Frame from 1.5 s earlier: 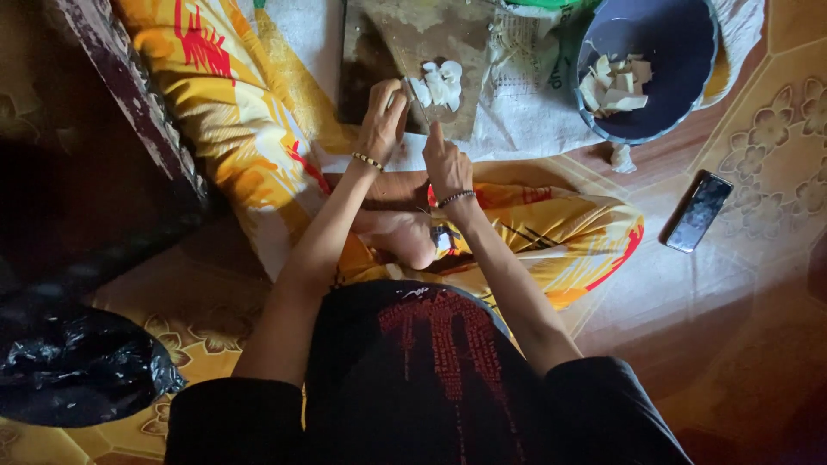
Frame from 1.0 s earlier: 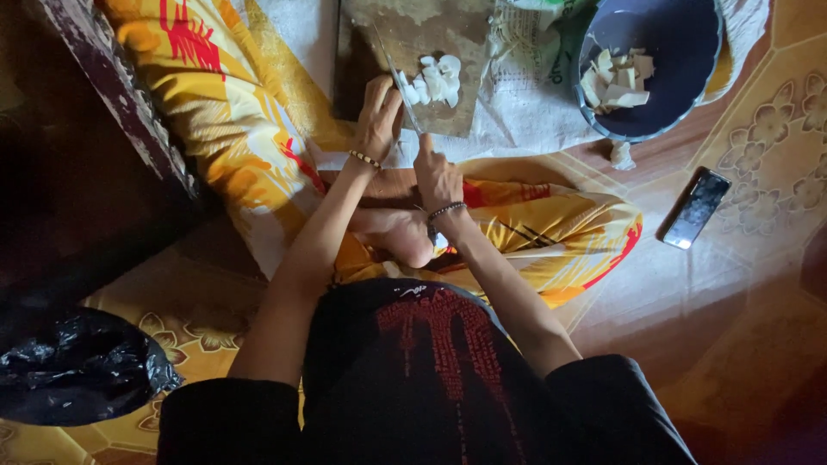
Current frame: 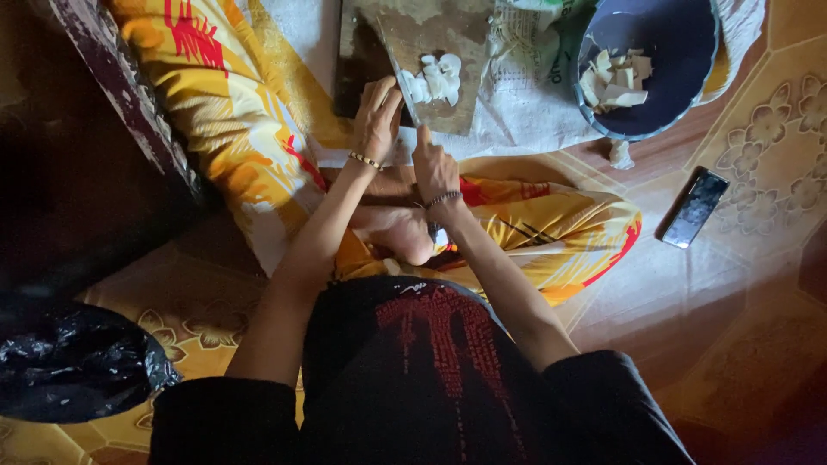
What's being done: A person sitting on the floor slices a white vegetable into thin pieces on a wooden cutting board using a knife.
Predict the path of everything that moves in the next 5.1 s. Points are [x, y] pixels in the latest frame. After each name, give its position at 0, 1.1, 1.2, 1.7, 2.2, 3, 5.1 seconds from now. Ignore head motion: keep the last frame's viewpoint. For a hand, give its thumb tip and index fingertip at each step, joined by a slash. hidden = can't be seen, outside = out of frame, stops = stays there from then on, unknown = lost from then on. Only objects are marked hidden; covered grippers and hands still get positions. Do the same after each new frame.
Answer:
long kitchen knife: [402, 83] [396, 67] [399, 68] [406, 94] [410, 89] [405, 70] outside
pile of white vegetable slices: [435, 80] [435, 80] [435, 80] [435, 80] [435, 80] [435, 80] outside
left hand: [402, 102]/[406, 92] [398, 101]/[404, 85] [396, 104]/[400, 91] [396, 103]/[399, 97] [400, 100]/[402, 93] [388, 101]/[398, 78] outside
right hand: [421, 149]/[424, 136] [414, 130]/[417, 120] [420, 128]/[421, 118] [428, 149]/[429, 142] [425, 135]/[430, 123] [435, 128]/[445, 108] [603, 26]/outside

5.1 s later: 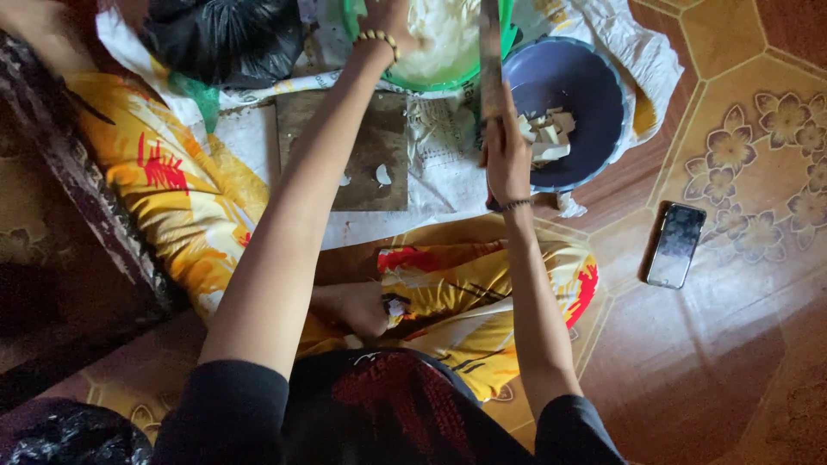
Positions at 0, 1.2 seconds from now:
long kitchen knife: [491, 58] [528, 138]
right hand: [489, 125]/[503, 85] [517, 200]/[531, 166]

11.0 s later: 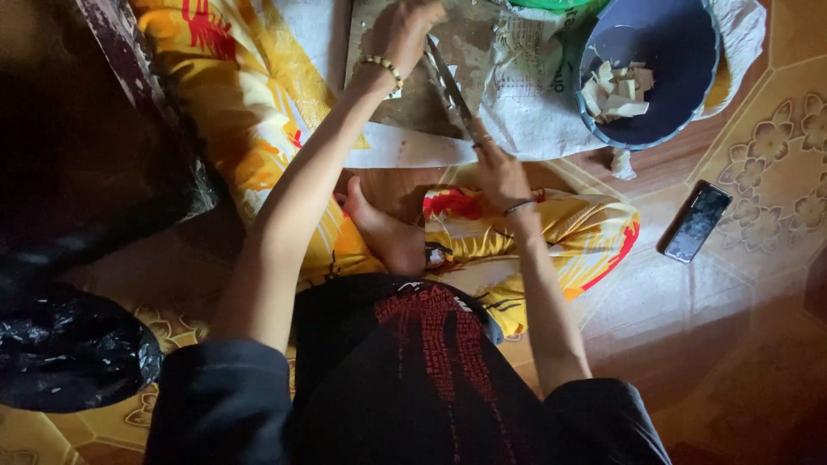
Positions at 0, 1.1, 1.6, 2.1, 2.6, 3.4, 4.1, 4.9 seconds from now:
long kitchen knife: [454, 93] [445, 87] [418, 97] [417, 88] [409, 81] [408, 75] [404, 70] [417, 98]
white vegetable chunk: [394, 90] [406, 81] [397, 70] [392, 71] [389, 74] [391, 72] [391, 92] [390, 82]
left hand: [428, 18]/[439, 12] [408, 95]/[413, 75] stops
right hand: [478, 151]/[479, 119] [464, 148]/[467, 126] [444, 161]/[430, 125] [442, 149]/[429, 110] [438, 145]/[421, 108] [439, 147]/[419, 108] [432, 141]/[420, 100] [438, 166]/[426, 126]

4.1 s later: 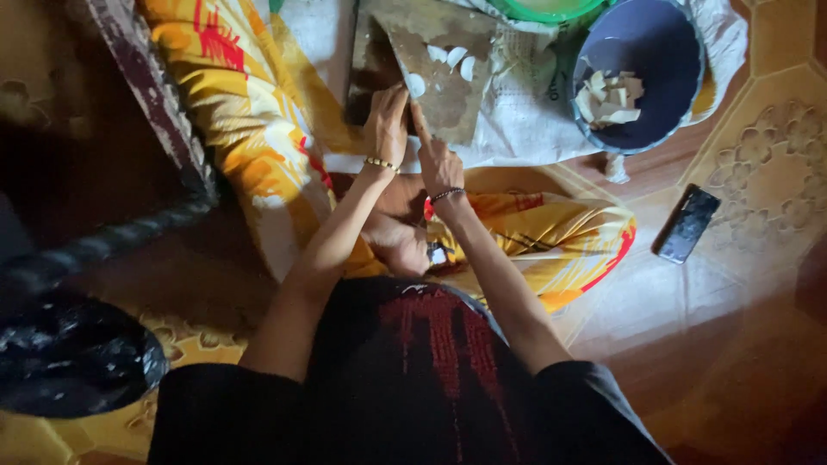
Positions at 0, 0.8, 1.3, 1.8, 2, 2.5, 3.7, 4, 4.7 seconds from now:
long kitchen knife: [403, 72] [417, 100] [404, 62] [415, 97] [401, 58] [418, 98] [417, 112] [400, 75] [416, 106]
right hand: [430, 143]/[419, 102] [436, 167]/[427, 127] [437, 139]/[422, 98] [439, 161]/[426, 124] [433, 138]/[417, 97] [437, 159]/[429, 122] [436, 174]/[425, 137] [433, 151]/[416, 114] [437, 165]/[427, 130]

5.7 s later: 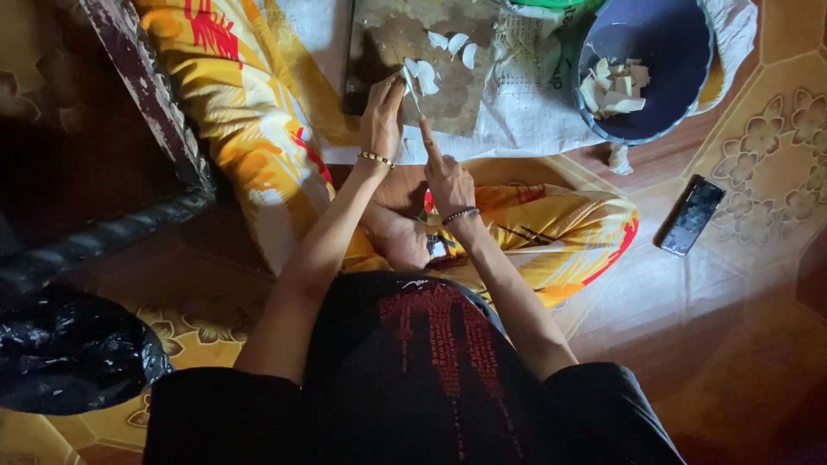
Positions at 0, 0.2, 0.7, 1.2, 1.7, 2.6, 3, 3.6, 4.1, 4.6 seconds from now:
long kitchen knife: [413, 94] [411, 88] [401, 58] [412, 92] [418, 107] [416, 100] [399, 59] [411, 95] [403, 90] [418, 90]
right hand: [436, 160]/[423, 122] [433, 155]/[420, 118] [433, 135]/[419, 92] [439, 160]/[422, 121] [439, 171]/[430, 135] [435, 165]/[426, 125] [430, 140]/[418, 96] [433, 166]/[422, 126] [416, 167]/[409, 121] [434, 159]/[435, 118]

